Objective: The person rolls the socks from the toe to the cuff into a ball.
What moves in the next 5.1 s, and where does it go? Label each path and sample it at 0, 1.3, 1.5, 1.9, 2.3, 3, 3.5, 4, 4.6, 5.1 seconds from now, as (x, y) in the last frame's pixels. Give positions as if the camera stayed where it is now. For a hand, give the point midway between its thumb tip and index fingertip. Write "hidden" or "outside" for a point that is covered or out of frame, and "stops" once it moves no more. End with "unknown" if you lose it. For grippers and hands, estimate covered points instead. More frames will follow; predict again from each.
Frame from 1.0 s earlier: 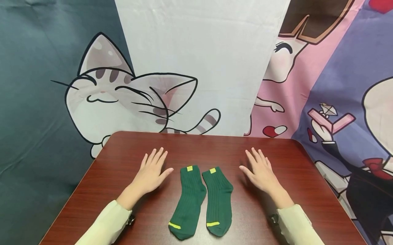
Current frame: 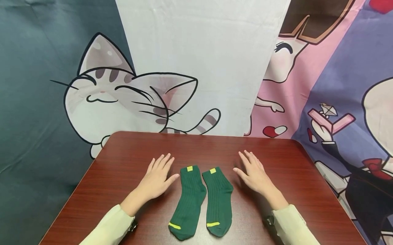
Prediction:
left hand: (175, 167) (184, 177) (186, 179) (191, 185) (197, 190) (204, 198) (208, 206) (209, 209) (211, 215) (213, 210)
right hand: (237, 161) (229, 166) (228, 167) (226, 168) (224, 171) (221, 174) (220, 176) (221, 179) (222, 182) (226, 177)

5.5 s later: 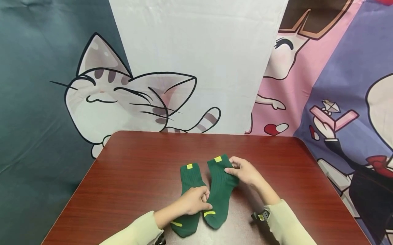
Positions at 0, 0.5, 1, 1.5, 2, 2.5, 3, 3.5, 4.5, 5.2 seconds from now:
green sock with yellow marks: (221, 190) (219, 186) (211, 186) (205, 187) (200, 188) (195, 191) (193, 194) (192, 195) (192, 196) (192, 192)
left hand: (209, 206) (206, 204) (199, 203) (192, 204) (186, 205) (181, 207) (178, 210) (178, 213) (185, 219) (188, 230)
right hand: (226, 171) (224, 166) (216, 165) (210, 166) (204, 168) (199, 170) (196, 173) (196, 175) (196, 180) (197, 191)

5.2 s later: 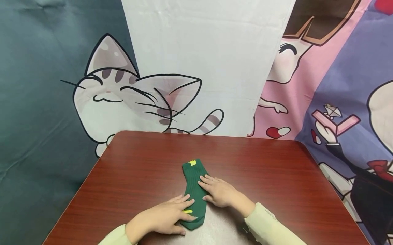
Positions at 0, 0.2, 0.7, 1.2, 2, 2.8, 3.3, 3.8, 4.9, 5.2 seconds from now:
left hand: (191, 229) (190, 227) (187, 226) (192, 222) (185, 220) (187, 219) (186, 216) (188, 215) (189, 221) (188, 222)
right hand: (200, 191) (200, 190) (200, 188) (201, 188) (200, 210) (198, 223) (199, 218) (201, 217) (197, 221) (196, 221)

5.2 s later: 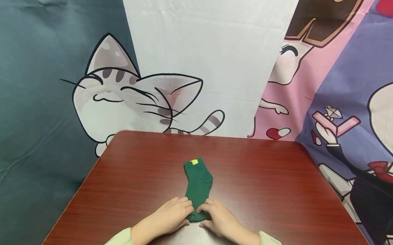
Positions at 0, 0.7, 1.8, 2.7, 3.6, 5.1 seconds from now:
left hand: (189, 222) (192, 214) (192, 214) (191, 213) (190, 206) (191, 204)
right hand: (198, 222) (198, 217) (201, 213) (200, 216) (200, 207) (200, 208)

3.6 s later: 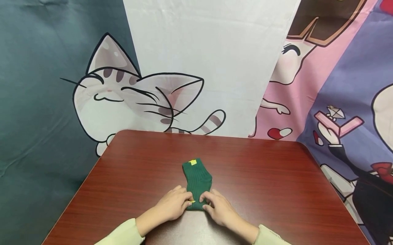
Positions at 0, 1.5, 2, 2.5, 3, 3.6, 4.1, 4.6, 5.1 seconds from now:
left hand: (191, 206) (192, 205) (192, 203) (192, 202) (192, 198) (193, 200) (193, 197) (193, 194) (193, 199)
right hand: (200, 207) (201, 209) (201, 204) (202, 204) (202, 203) (203, 202) (203, 197) stops

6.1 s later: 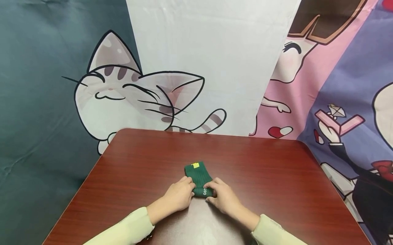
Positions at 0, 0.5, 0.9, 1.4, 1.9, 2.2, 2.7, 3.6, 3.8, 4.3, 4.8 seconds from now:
right hand: (205, 195) (204, 191) (204, 192) (204, 192) (204, 192) (204, 191) (205, 192) (205, 187) stops

